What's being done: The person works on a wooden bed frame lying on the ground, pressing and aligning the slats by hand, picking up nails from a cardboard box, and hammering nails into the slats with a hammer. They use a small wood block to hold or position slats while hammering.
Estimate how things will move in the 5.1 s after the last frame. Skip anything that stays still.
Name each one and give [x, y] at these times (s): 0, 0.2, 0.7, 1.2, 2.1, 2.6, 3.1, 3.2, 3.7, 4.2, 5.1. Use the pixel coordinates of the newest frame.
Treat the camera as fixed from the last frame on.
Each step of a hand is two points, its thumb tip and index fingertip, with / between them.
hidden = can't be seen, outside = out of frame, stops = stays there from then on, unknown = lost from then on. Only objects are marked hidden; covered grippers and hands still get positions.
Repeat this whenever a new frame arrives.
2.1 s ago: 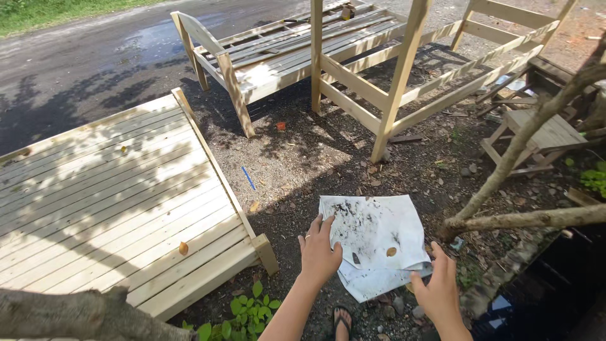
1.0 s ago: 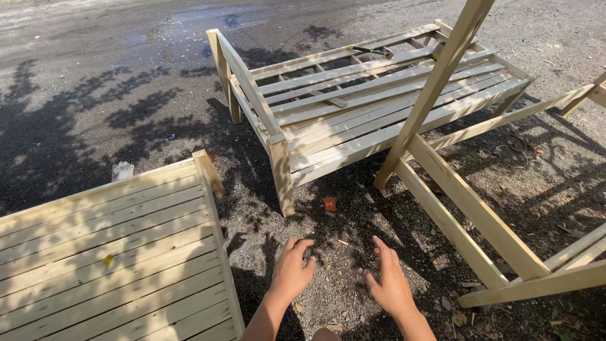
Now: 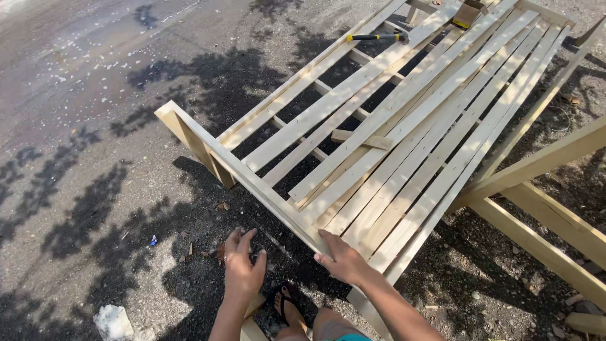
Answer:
claw hammer with yellow and black handle: [379, 37] [379, 37] [379, 37] [379, 37] [379, 37] [379, 37] [379, 37] [379, 37] [379, 37] [382, 44] [374, 58]
left hand: [261, 252]/[252, 230] [234, 221]/[226, 200] [185, 131]/[181, 111] [148, 88]/[156, 72] [198, 26]/[208, 15] [291, 34]/[300, 35] [324, 20]/[331, 20] [328, 24]/[332, 27] [367, 62]/[370, 67] [366, 75]/[367, 78] [374, 84]/[377, 92]
right hand: [317, 255]/[321, 231] [309, 248]/[317, 233] [227, 169]/[236, 175] [203, 140]/[212, 156] [260, 120]/[271, 129] [288, 123]/[300, 131] [340, 94]/[346, 97] [351, 84]/[355, 85] [345, 77]/[351, 85] [353, 57]/[358, 70] [341, 62]/[338, 69]

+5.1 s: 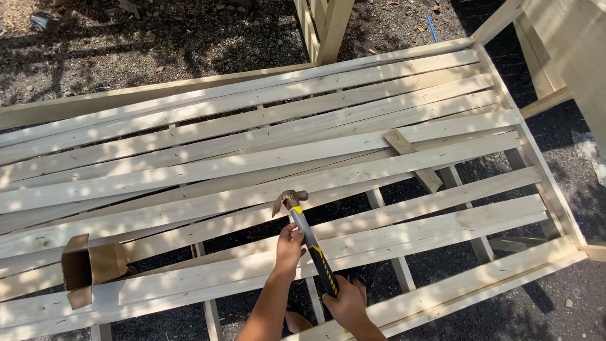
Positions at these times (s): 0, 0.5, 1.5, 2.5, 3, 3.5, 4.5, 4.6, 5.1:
claw hammer with yellow and black handle: [312, 242] [356, 219] [331, 137] [304, 129] stops
long pale wooden slat with nails: [311, 270] [311, 270] [311, 270] [311, 270] [311, 270] [294, 275] [298, 296] stops
left hand: [303, 228]/[300, 221] [340, 227]/[339, 222] [338, 162]/[336, 161] [275, 237]/[260, 221] [274, 273]/[257, 251] [233, 275]/[240, 278] [251, 301]/[259, 309] [257, 299]/[265, 306] [264, 303]/[273, 308]
right hand: [324, 293]/[331, 287] [350, 262]/[354, 257] [355, 159]/[341, 140] [316, 217]/[313, 198] [325, 265]/[307, 236] [313, 271]/[312, 239] [363, 282]/[352, 252] [369, 281]/[358, 250] [375, 275]/[363, 249]

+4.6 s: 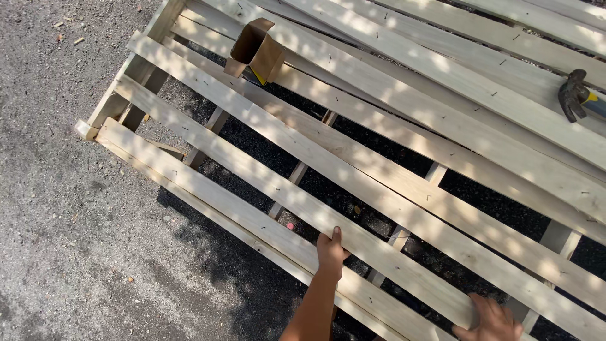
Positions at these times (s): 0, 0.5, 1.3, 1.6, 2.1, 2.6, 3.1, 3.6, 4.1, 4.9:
long pale wooden slat with nails: [386, 260] [385, 259] [381, 262] [379, 259] [386, 272] [357, 292] [359, 290] [351, 288] [351, 282] outside
left hand: [337, 228]/[338, 239] [340, 237]/[343, 248] [321, 231]/[325, 240] [314, 231]/[294, 230] [389, 282]/[391, 253] [386, 293]/[366, 286] [381, 287]/[379, 264] [402, 318]/[396, 300] [379, 299]/[370, 277] outside
right hand: [454, 326]/[471, 289] [466, 329]/[479, 294] [443, 320]/[454, 284] [431, 312]/[449, 281] [423, 316]/[441, 287] outside/[418, 315] [396, 334]/[416, 314] outside outside outside

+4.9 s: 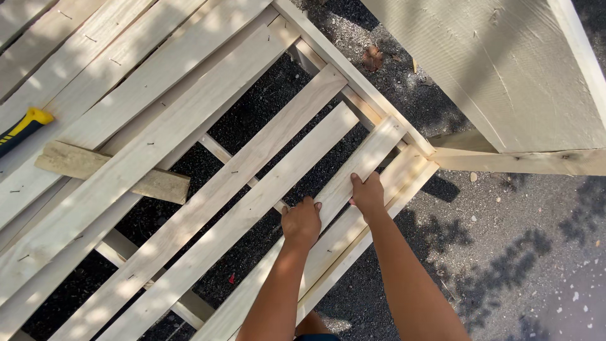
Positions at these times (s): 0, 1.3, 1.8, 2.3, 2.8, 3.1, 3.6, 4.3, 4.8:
long pale wooden slat with nails: [237, 308] [245, 307] [217, 328] outside outside outside outside outside outside
long pale wooden slat with a knot: [170, 286] [170, 286] [170, 286] [170, 286] [170, 286] [170, 286] [170, 286] outside [111, 336]
left hand: [318, 206]/[312, 210] [316, 211]/[308, 212] [285, 231]/[276, 216] [176, 312]/[168, 309] [154, 335]/outside [99, 312]/[108, 331] outside [131, 324]/[86, 312] [127, 335]/[103, 310]
right hand: [352, 173]/[360, 180] [331, 205]/[362, 158] [340, 190]/[370, 142] [220, 273]/[221, 264] [208, 261]/[231, 265] [174, 216]/[198, 221] [89, 224]/[91, 216] [131, 245]/[122, 243] [203, 275]/[173, 254]

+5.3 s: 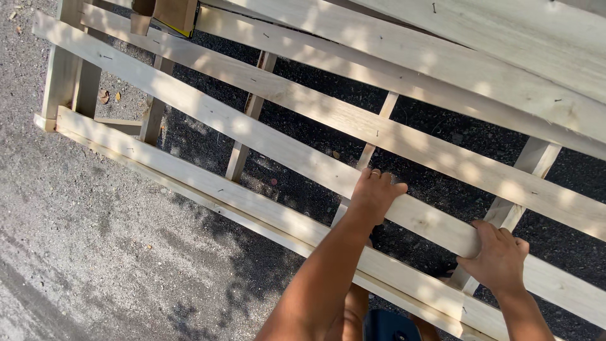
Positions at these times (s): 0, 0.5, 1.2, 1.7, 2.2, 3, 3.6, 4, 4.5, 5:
long pale wooden slat with a knot: [355, 184] [349, 195] [345, 212] [339, 218] [341, 211] [343, 219] [328, 229] [325, 224] [326, 232] [320, 228]
left hand: [374, 207]/[397, 189] [382, 222]/[404, 200] [382, 243]/[406, 221] [389, 237]/[378, 221] [395, 220]/[388, 214] [453, 251]/[437, 241] [438, 285]/[419, 256] [433, 282]/[412, 253] [457, 298]/[434, 263] [446, 295]/[414, 272]
right hand: [459, 259]/[473, 224] [476, 267]/[484, 230] [475, 286]/[485, 251] [456, 287]/[458, 255] [460, 282]/[462, 246] [509, 272]/[523, 282] [477, 300]/[508, 300] [474, 295]/[506, 293] [472, 303]/[499, 303] [462, 314]/[492, 298]

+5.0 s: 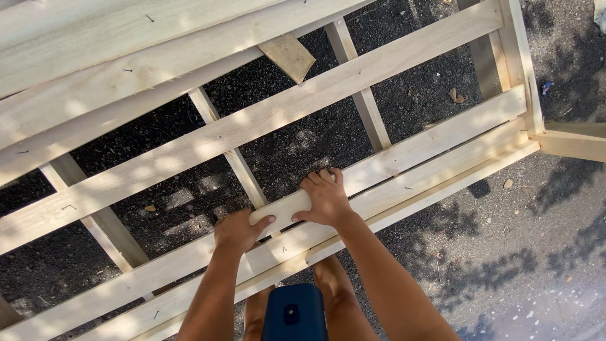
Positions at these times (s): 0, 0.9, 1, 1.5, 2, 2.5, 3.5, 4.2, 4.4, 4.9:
long pale wooden slat with a knot: [142, 279] [139, 266] [137, 263] [137, 263] [137, 263] [137, 263] [146, 265] [143, 253] [150, 257] [149, 263]
long pinkish wooden slat with nails: [79, 200] [79, 200] [79, 200] [82, 200] [121, 220] [127, 228] [122, 226] stops
left hand: [276, 219]/[253, 224] [272, 208]/[250, 194] [249, 188]/[233, 184] [181, 169]/[173, 173] [177, 204]/[190, 198] [176, 219]/[184, 215] [170, 233]/[165, 256] [163, 218]/[167, 239] [165, 225]/[169, 242] [123, 247]/[132, 263]
right hand: [293, 221]/[304, 189] [288, 191]/[291, 159] [273, 165]/[270, 137] [270, 151]/[253, 123] [293, 167]/[277, 136] [295, 175]/[276, 145] [233, 225]/[261, 213] [236, 206]/[262, 194] [237, 212]/[262, 199] [198, 234]/[216, 215]

